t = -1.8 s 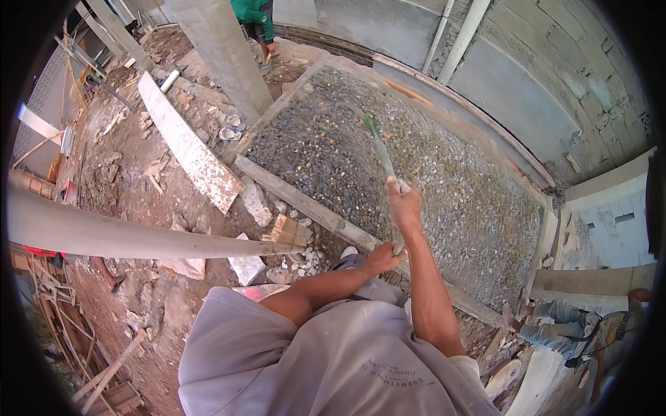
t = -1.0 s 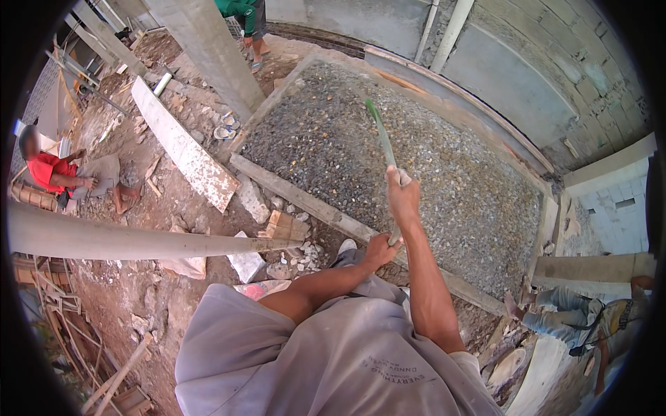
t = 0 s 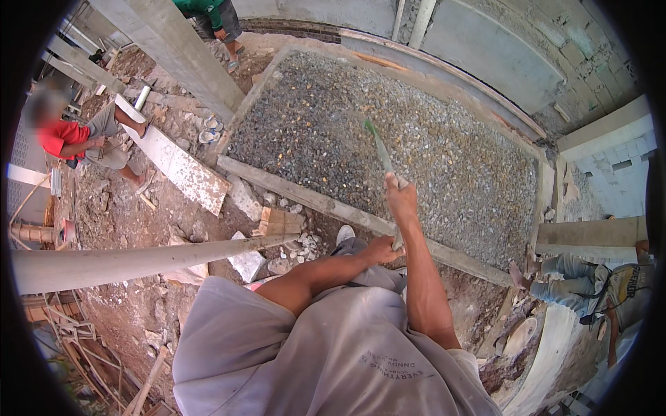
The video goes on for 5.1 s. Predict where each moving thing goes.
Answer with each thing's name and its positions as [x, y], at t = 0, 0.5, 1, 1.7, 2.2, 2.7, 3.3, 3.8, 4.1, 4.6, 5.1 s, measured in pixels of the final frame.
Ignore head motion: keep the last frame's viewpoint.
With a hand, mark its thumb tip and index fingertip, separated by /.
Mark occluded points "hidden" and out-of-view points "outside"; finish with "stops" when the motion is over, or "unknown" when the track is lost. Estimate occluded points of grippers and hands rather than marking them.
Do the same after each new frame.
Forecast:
green water hose: [389, 171] [388, 165] [383, 152] [373, 169] [383, 176] [389, 183] [397, 189] [385, 184] [380, 180] [369, 161] [362, 156]
left hand: [403, 252]/[397, 247] [401, 243]/[393, 241] [394, 228]/[385, 230] [398, 249]/[388, 244] [402, 258]/[395, 252] [407, 267]/[400, 259] [410, 272]/[402, 263] [407, 266]/[402, 260] [404, 260]/[399, 254] [395, 241]/[389, 237] [393, 233]/[385, 232]
right hand: [388, 175]/[387, 188] [386, 167]/[385, 181] [381, 155]/[378, 168] [373, 174]/[374, 187] [383, 181]/[383, 194] [389, 187]/[388, 198] [397, 192]/[398, 202] [385, 189]/[386, 201] [379, 183]/[380, 197] [370, 167]/[371, 181] [360, 160]/[362, 176]

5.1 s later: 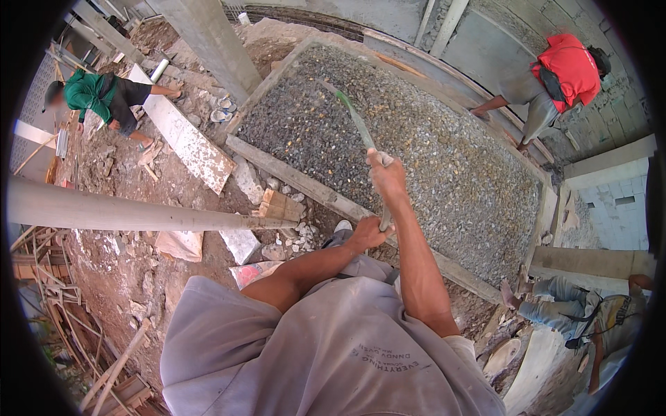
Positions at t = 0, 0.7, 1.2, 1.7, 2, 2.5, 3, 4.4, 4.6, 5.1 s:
green water hose: [371, 148] [381, 152] [411, 168] [410, 177] [415, 182] [405, 178] [424, 183] [419, 187] [424, 190] [407, 193]
left hand: [392, 230]/[384, 228] [394, 236]/[387, 234] [403, 253]/[400, 247] [409, 261]/[401, 256] [409, 265]/[401, 258] [402, 262]/[398, 255] [404, 262]/[400, 257] [400, 269]/[392, 260] [399, 267]/[393, 259] [398, 275]/[390, 266]
right hand: [369, 150]/[369, 166] [381, 156]/[378, 171] [411, 171]/[406, 185] [411, 180]/[406, 194] [413, 185]/[409, 198] [408, 181]/[404, 196] [423, 185]/[417, 196] [418, 189]/[415, 206] [421, 189]/[416, 205] [406, 194]/[407, 212]

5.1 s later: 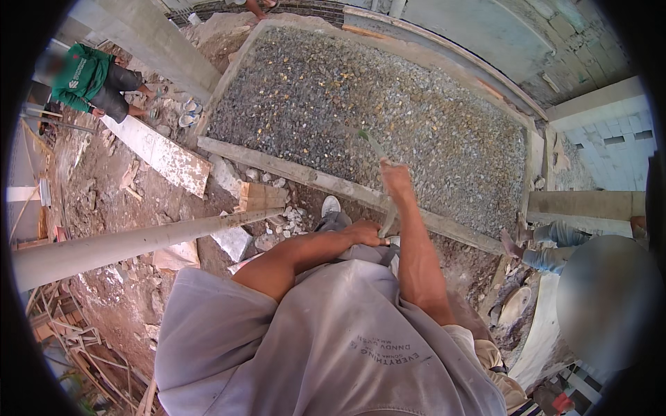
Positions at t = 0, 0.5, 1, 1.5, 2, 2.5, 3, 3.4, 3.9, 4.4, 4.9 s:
green water hose: [383, 158] [384, 164] [380, 161] [387, 164] [387, 169] [416, 198] [408, 201] [427, 218] [415, 210] [429, 218] [441, 227]
left hand: [390, 244]/[380, 236] [386, 248]/[378, 240] [370, 242]/[372, 231] [372, 240]/[371, 230] [376, 246]/[374, 237] [389, 261]/[380, 253] [386, 264]/[376, 257] [387, 265]/[380, 260] [382, 265]/[375, 257] [387, 266]/[378, 260] [391, 266]/[385, 260]
right hand: [382, 160]/[386, 178] [380, 164]/[382, 180] [376, 168]/[375, 170] [382, 171]/[382, 172] [386, 173]/[384, 177] [416, 196]/[415, 204] [405, 202]/[405, 207] [422, 218]/[421, 222] [411, 213]/[410, 216] [422, 225]/[421, 227] [431, 234]/[431, 237]

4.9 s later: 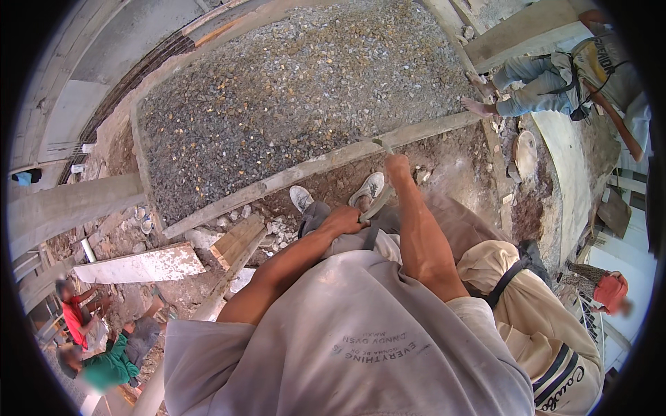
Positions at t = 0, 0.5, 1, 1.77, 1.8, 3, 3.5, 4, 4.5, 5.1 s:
green water hose: [390, 154] [371, 158] [399, 156] [356, 159] [355, 159] [309, 162] [266, 173] [252, 181] [291, 162] [349, 147]
left hand: [367, 224]/[360, 221] [360, 231]/[352, 228] [370, 224]/[359, 219] [360, 235]/[349, 232] [359, 235]/[349, 232] [347, 230]/[339, 229] [331, 225]/[324, 223] [329, 221]/[320, 217] [356, 224]/[345, 218] [381, 228]/[365, 224]
right hand: [386, 166]/[390, 167] [373, 174]/[375, 174] [393, 162]/[395, 167] [363, 176]/[363, 174] [361, 175]/[361, 174] [319, 174]/[323, 174] [261, 180]/[278, 183] [249, 188]/[266, 188] [288, 168]/[304, 166] [348, 152]/[356, 152]

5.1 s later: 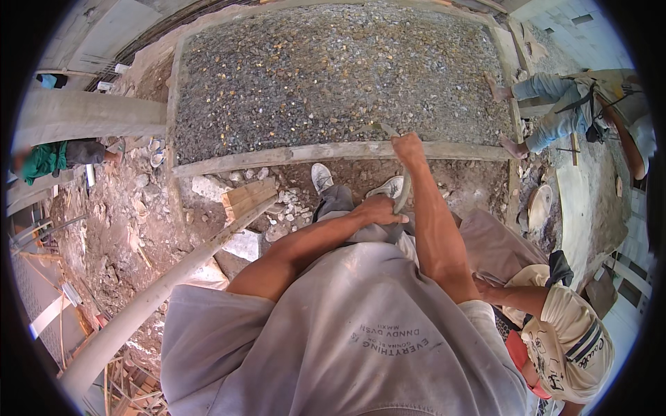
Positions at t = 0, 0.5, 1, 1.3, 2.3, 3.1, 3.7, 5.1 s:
green water hose: [396, 136] [436, 144] [433, 147] [422, 140] [420, 146] [399, 131] [372, 119] [384, 149]
left hand: [406, 222]/[389, 215] [418, 227]/[398, 216] [416, 228]/[395, 217] [407, 221]/[391, 211] [380, 210]/[371, 203] [376, 203]/[364, 199] [370, 198]/[356, 195] [365, 215]/[357, 210]
right hand: [394, 141]/[399, 144] [432, 151]/[438, 154] [428, 154]/[433, 156] [418, 146]/[423, 150] [416, 145]/[411, 154] [396, 128]/[391, 141] [369, 117]/[369, 130] [379, 147]/[380, 154]

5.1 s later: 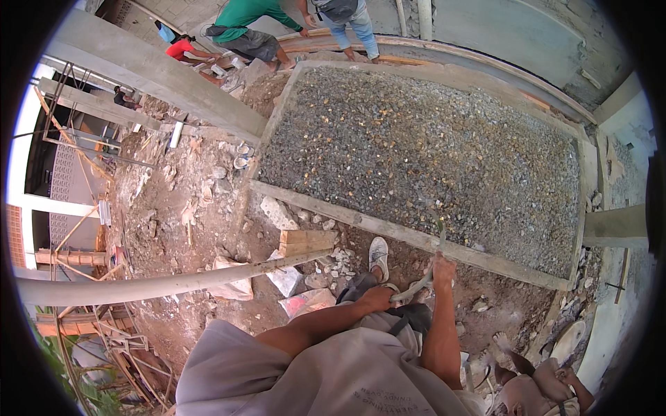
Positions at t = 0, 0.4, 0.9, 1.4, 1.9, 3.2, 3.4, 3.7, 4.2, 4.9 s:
green water hose: [439, 254] [432, 235] [425, 218] [424, 219] [419, 206] [454, 236] [459, 235] [461, 230] [440, 218] [460, 240]
left hand: [397, 306]/[393, 298] [407, 306]/[400, 296] [409, 296]/[402, 284] [408, 300]/[403, 287] [411, 289]/[398, 280] [410, 305]/[403, 291] [414, 303]/[403, 288] [417, 300]/[406, 285] [408, 295]/[397, 280] [411, 302]/[403, 290]
right hand: [435, 252]/[434, 258] [428, 233]/[426, 248] [422, 218]/[419, 229] [420, 218]/[419, 233] [415, 206]/[413, 221] [449, 236]/[443, 249] [456, 234]/[448, 247] [458, 230]/[451, 243] [436, 221]/[431, 235] [457, 238]/[450, 251]

